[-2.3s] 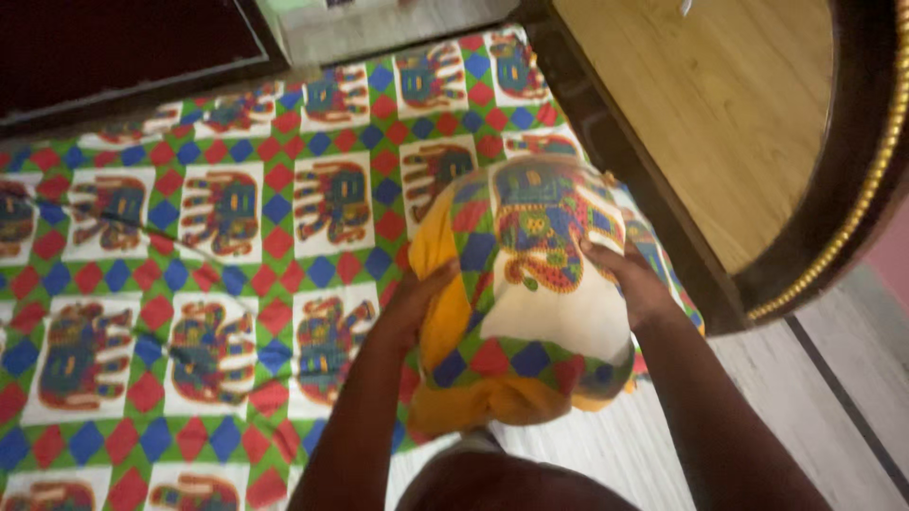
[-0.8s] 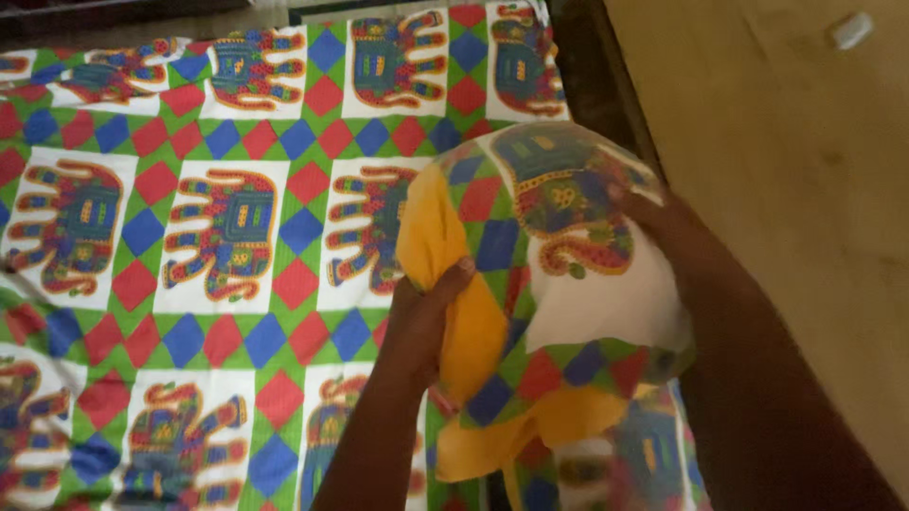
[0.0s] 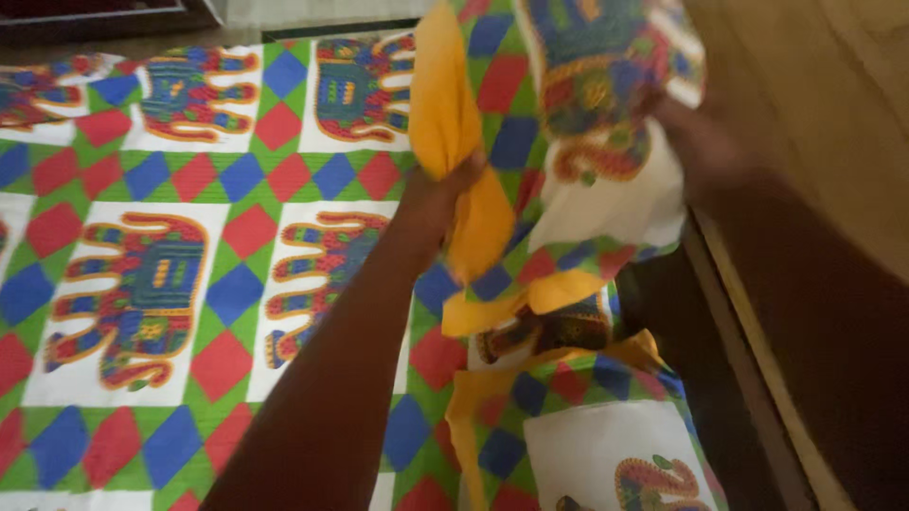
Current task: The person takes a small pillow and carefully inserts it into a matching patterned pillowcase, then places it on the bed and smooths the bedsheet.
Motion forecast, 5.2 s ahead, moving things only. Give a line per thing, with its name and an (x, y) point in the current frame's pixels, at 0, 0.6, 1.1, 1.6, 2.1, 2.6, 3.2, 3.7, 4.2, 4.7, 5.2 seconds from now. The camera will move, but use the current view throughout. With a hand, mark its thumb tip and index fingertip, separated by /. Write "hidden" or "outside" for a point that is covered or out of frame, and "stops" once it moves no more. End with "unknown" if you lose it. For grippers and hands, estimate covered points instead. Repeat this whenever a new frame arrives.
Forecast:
small elephant-print pillow with yellow border: (557, 149) (524, 171) (538, 180) (514, 214) stops
left hand: (479, 160)/(478, 146) (479, 201)/(474, 194) (560, 191)/(523, 130) (550, 216)/(519, 157) (546, 216)/(512, 154) (496, 288)/(465, 234) (428, 426)/(377, 386) outside outside unknown
right hand: (644, 94)/(621, 86) (596, 152)/(627, 118) (547, 186)/(568, 113) (534, 212)/(549, 148) (531, 211)/(556, 138) (542, 210)/(578, 158) (453, 376)/(491, 320) outside outside unknown

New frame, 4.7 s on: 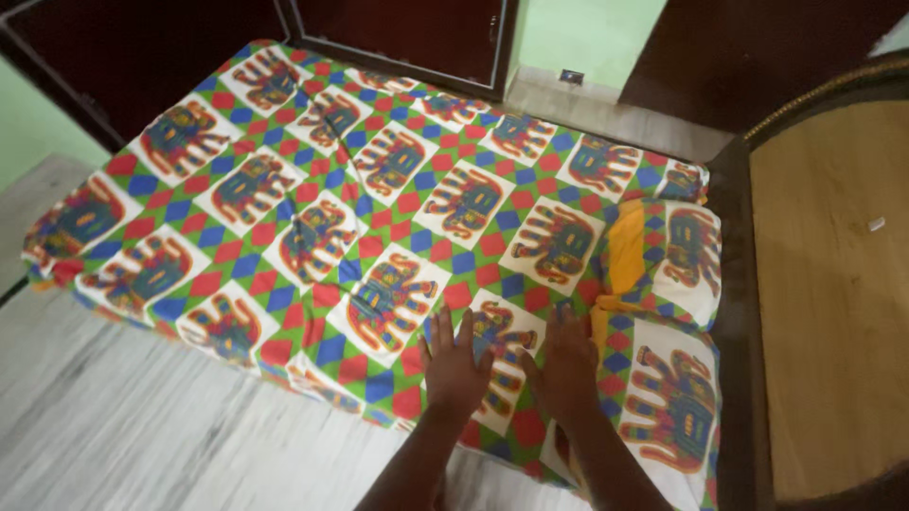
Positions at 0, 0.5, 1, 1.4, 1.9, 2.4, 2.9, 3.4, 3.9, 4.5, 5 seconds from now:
elephant and diamond patterned bedsheet: (372, 220) (372, 220) (372, 220) (372, 220) (372, 220) (372, 220) (372, 220) (372, 220) (372, 220) (321, 217) (317, 219)
left hand: (492, 349)/(465, 311) (413, 361)/(378, 330) (262, 340)/(227, 311) (184, 315)/(148, 286) (137, 277)/(103, 250) (116, 249)/(86, 224) (144, 225)/(118, 200) (174, 220)/(154, 200) (149, 240)/(139, 224) (107, 228)/(109, 227) (83, 235)/(85, 233)
right hand: (519, 354)/(555, 310) (447, 355)/(477, 300) (311, 339)/(336, 281) (229, 315)/(256, 260) (174, 272)/(201, 222) (138, 242)/(159, 196) (173, 224)/(187, 181) (208, 220)/(222, 183) (209, 243)/(215, 222) (209, 243)/(206, 245) (187, 244)/(182, 237)

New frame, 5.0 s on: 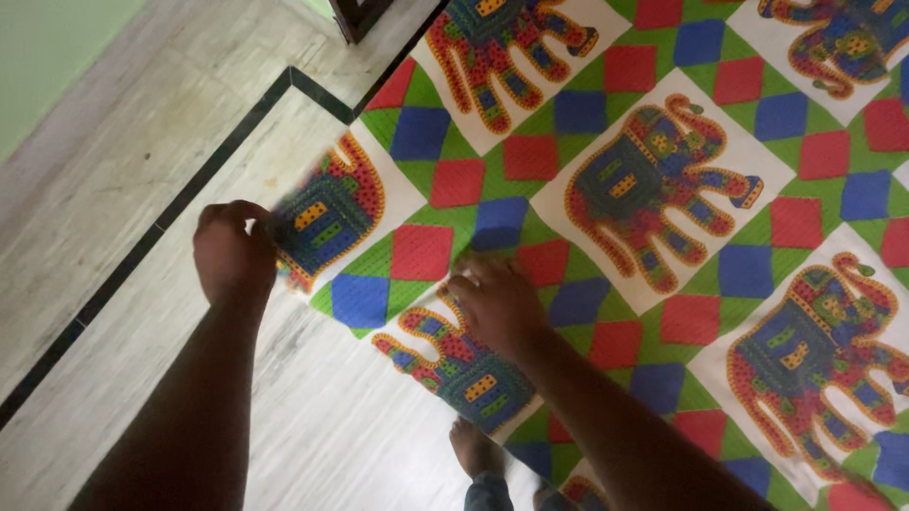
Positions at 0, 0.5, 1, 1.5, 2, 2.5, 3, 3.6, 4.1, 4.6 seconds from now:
elephant and diamond patterned bedsheet: (675, 234) (673, 235) (702, 259) (713, 274) (731, 268) (777, 289) (804, 276) (791, 270) (858, 306) outside
left hand: (260, 221)/(262, 215) (286, 221)/(280, 219) (297, 226)/(277, 209) (267, 217)/(256, 225) (261, 212)/(242, 212) (345, 240)/(319, 195) (300, 235)/(293, 247) (482, 329)/(480, 300) (608, 422)/(604, 408) (644, 442)/(638, 430)
right hand: (458, 303)/(449, 281) (480, 326)/(476, 290) (472, 332)/(466, 298) (488, 326)/(485, 319) (480, 335)/(476, 310) (530, 363)/(531, 340) (532, 373)/(534, 365) (564, 371)/(571, 360) (661, 444)/(664, 440) (688, 479)/(681, 465)

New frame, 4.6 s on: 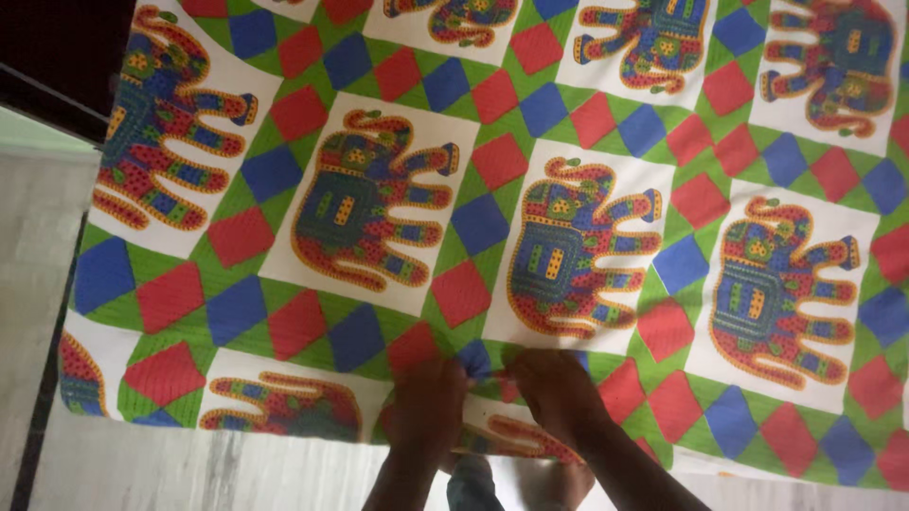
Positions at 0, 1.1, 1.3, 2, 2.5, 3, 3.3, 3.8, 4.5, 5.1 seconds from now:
elephant and diamond patterned bedsheet: (554, 192) (635, 198) (652, 194) (660, 170) stops
left hand: (469, 384)/(456, 380) (552, 357)/(547, 351) (549, 358)/(543, 355) (512, 345)/(489, 297) (526, 345)/(505, 293) (611, 390)/(579, 319) (655, 455)/(627, 371) outside/(763, 498) outside outside
right hand: (518, 387)/(510, 378) (619, 367)/(619, 360) (621, 370)/(623, 357) (629, 370)/(658, 314) (645, 342)/(687, 293) (690, 392)/(755, 331) (746, 458)/(879, 393) outside outside outside

